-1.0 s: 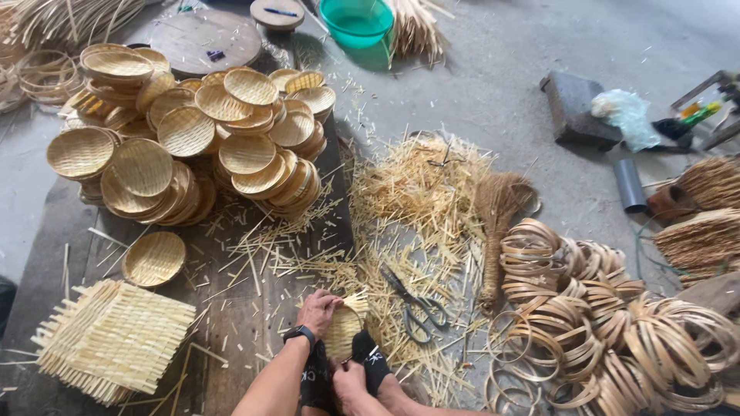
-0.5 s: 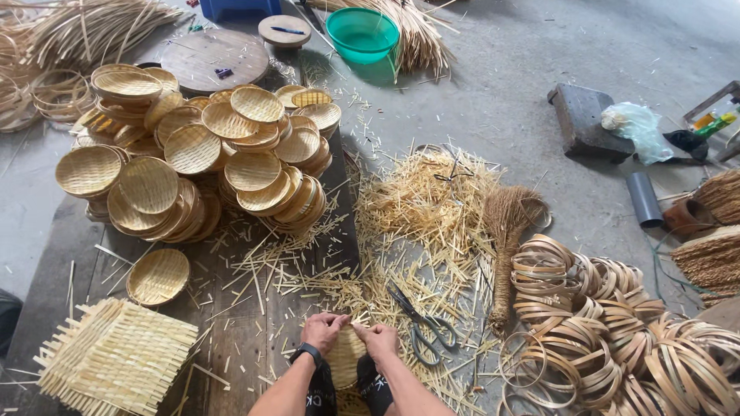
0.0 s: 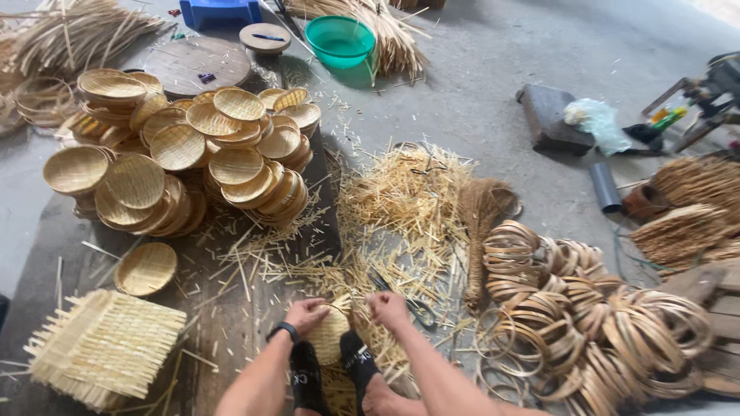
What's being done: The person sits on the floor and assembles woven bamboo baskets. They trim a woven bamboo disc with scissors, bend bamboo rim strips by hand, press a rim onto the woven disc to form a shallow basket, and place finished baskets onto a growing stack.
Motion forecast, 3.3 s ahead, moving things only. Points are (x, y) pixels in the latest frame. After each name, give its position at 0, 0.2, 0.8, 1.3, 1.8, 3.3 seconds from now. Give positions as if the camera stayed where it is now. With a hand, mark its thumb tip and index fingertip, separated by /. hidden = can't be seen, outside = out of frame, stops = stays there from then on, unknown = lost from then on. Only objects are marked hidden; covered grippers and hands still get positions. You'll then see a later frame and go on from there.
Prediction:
woven bamboo basket with untrimmed edge: (328, 332) (332, 325) (310, 334) (318, 326) (323, 327) (324, 320)
large metal scissors: (405, 303) (405, 303) (397, 306) (393, 329) (367, 332) (371, 317)
left hand: (333, 301)/(329, 295) (328, 303)/(328, 292) (335, 340)/(319, 311) (330, 330)/(336, 311) (338, 340)/(317, 316) (338, 329)/(322, 306)
right hand: (365, 296)/(365, 303) (431, 268)/(440, 268) (401, 332)/(411, 310) (399, 353)/(399, 344) (374, 350)/(390, 331) (382, 329)/(389, 313)

